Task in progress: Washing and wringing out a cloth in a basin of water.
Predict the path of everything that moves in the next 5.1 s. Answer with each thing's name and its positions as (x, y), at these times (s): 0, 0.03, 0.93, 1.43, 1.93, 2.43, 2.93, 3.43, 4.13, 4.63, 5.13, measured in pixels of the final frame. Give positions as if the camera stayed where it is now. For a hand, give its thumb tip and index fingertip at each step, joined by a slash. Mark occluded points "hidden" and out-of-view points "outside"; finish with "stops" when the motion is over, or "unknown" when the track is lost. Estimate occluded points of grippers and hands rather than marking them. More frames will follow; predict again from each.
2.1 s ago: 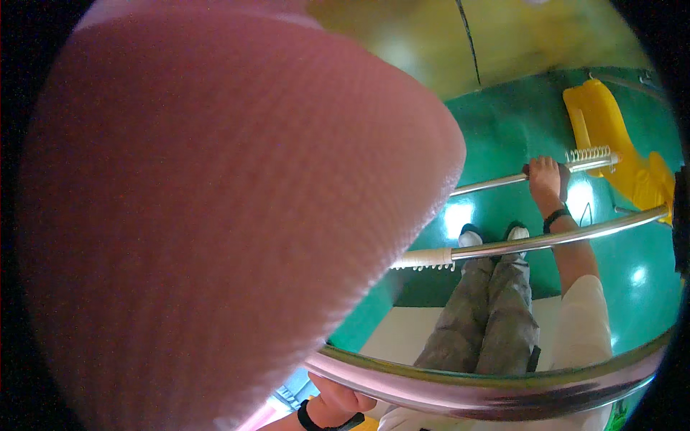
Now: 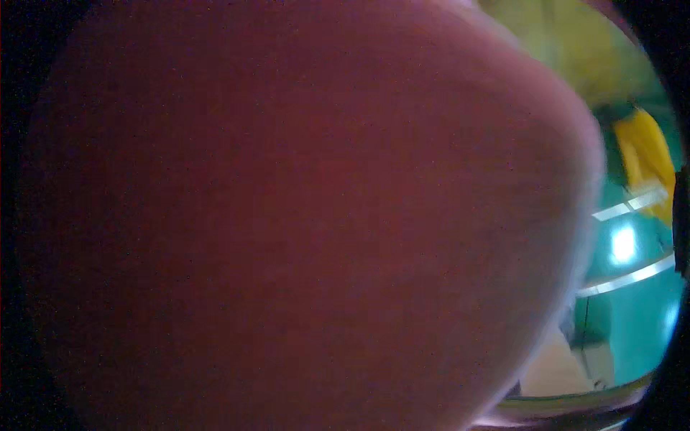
brown cloth: hidden hidden (590, 210) (599, 410) (604, 418) hidden hidden hidden hidden hidden hidden
left hand: (415, 418)/(414, 405) (427, 415)/(425, 403) (424, 388)/(418, 393) (424, 348)/(424, 340) (432, 336)/(424, 322) unknown
right hand: (473, 245)/(472, 240) (467, 244)/(465, 237) (594, 247)/(594, 235) (592, 419)/(600, 411) (594, 430)/(603, 425) unknown

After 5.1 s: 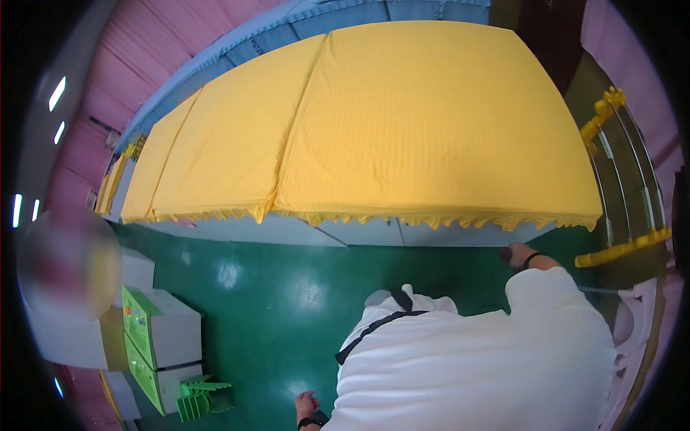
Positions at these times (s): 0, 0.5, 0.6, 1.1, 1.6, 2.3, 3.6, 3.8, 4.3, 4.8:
brown cloth: (506, 254) (460, 262) (451, 253) (348, 259) (315, 245) hidden hidden hidden hidden hidden
left hand: (310, 392)/(312, 391) (368, 365)/(367, 363) (383, 370)/(383, 368) (421, 373)/(424, 373) (320, 382)/(320, 380) (248, 370)/(251, 370) (134, 318)/(134, 324) (136, 319)/(138, 323) (141, 316)/(142, 319) (136, 290)/(137, 293)
right hand: (505, 260)/(509, 259) (470, 264)/(460, 261) (460, 257)/(450, 254) (357, 257)/(348, 256) (319, 247)/(318, 246) (242, 267)/(248, 261) (164, 243)/(168, 242) (156, 236)/(157, 235) (143, 237)/(145, 237) (141, 237)/(144, 235)

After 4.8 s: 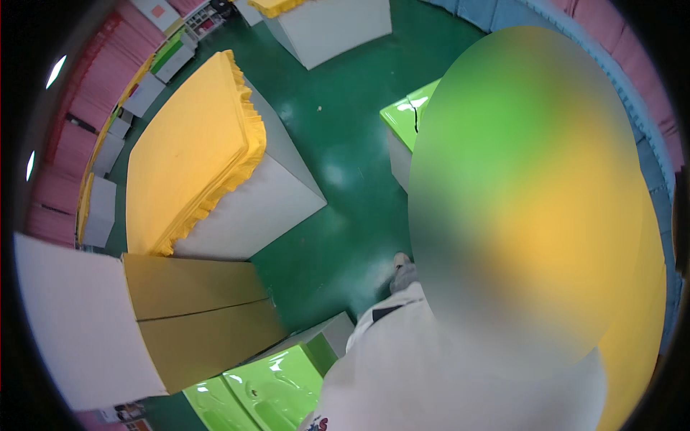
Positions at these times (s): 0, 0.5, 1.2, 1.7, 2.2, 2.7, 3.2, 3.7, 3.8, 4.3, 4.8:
brown cloth: hidden hidden (435, 262) (437, 227) stops
broken green tub rim piece: (400, 122) (400, 122) (400, 122) (427, 154) stops
left hand: (334, 350)/(330, 350) (298, 268)/(297, 270) (355, 130)/(357, 128) (385, 124)/(384, 125) (381, 128)/(380, 130) (379, 127)/(377, 127) stops
right hand: (472, 291)/(475, 287) (443, 240)/(448, 225) (434, 254)/(443, 257) (457, 222)/(455, 224) (462, 219)/(461, 226) stops

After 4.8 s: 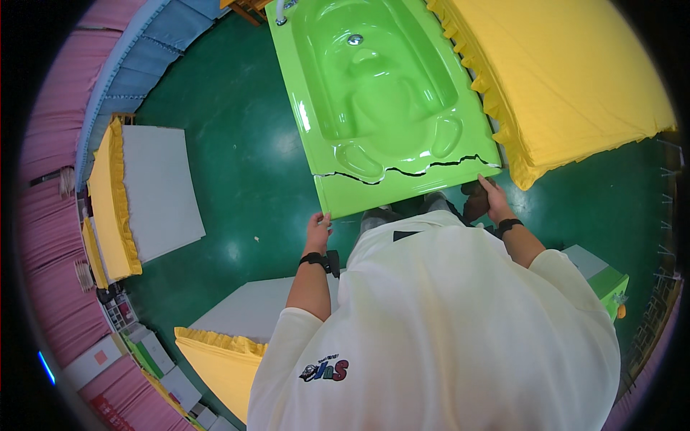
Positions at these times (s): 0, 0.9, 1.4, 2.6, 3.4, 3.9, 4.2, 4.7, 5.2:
brown cloth: (474, 199) (476, 198) (475, 197) (474, 196) (475, 196) (475, 197) (473, 196) (471, 195) (503, 188)
left hand: (329, 214)/(326, 213) (329, 214)/(327, 213) (329, 214)/(326, 213) (328, 211)/(325, 211) (342, 200)/(325, 206) (344, 200)/(325, 205) (343, 200)/(321, 207) (342, 200)/(324, 207) (337, 202)/(322, 211)
right hand: (481, 177)/(479, 177) (481, 174)/(480, 174) (480, 173)/(479, 174) (480, 173)/(478, 174) (479, 173)/(477, 175) (479, 171)/(477, 175) (480, 169)/(477, 173) (480, 167)/(478, 172) (466, 187)/(468, 159)

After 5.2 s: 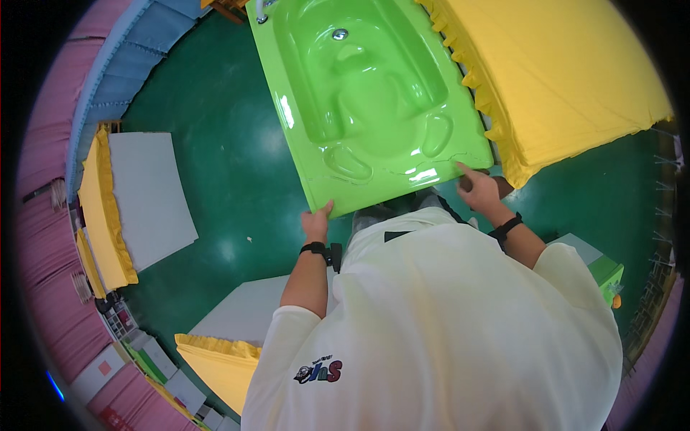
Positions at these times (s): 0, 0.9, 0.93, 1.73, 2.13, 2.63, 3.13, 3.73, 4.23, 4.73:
brown cloth: (498, 187) (476, 193) (475, 192) (472, 189) (474, 189) (443, 197) (443, 197) (452, 204) hidden hidden
left hand: (330, 202)/(315, 211) (366, 212)/(342, 187) (369, 213)/(351, 186) (386, 195)/(390, 175) (349, 211)/(322, 183) (344, 215)/(326, 185) (345, 212)/(327, 182) (307, 250)/(302, 246) (303, 296)/(304, 296) (265, 300)/(266, 297)
right hand: (460, 186)/(463, 158) (447, 202)/(427, 174) (447, 202)/(427, 174) (444, 203)/(424, 174) (446, 204)/(425, 174) (447, 205)/(426, 175) (446, 202)/(425, 175) (443, 209)/(447, 201) (345, 218)/(352, 207) (263, 223)/(270, 214)

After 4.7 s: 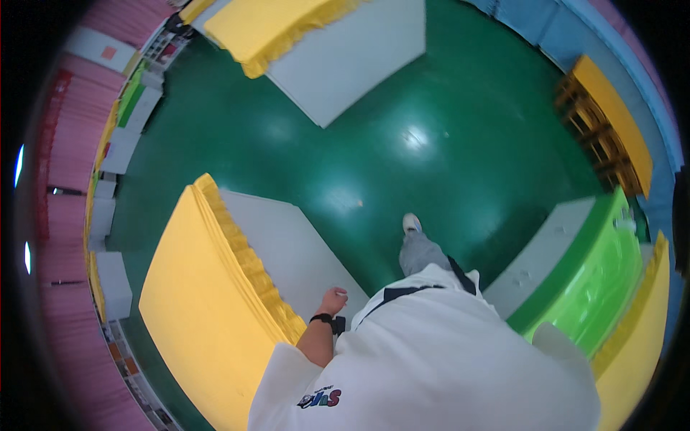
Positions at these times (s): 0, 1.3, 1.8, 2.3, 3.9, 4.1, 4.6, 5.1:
brown cloth: hidden hidden (276, 101) (254, 80) (206, 62) (205, 62) (204, 61) (164, 68)
left hand: (346, 298)/(346, 294) (264, 161)/(268, 158) (217, 183)/(219, 183) (212, 169)/(215, 169) (166, 121)/(167, 121) (161, 117)/(162, 118) (162, 129)/(164, 133) (145, 138)/(146, 138)
right hand: (467, 298)/(472, 296) (336, 111)/(340, 113) (273, 104)/(278, 103) (251, 82)/(258, 81) (204, 61)/(208, 61) (205, 66)/(209, 64) (202, 65)/(204, 65) (163, 67)/(165, 67)

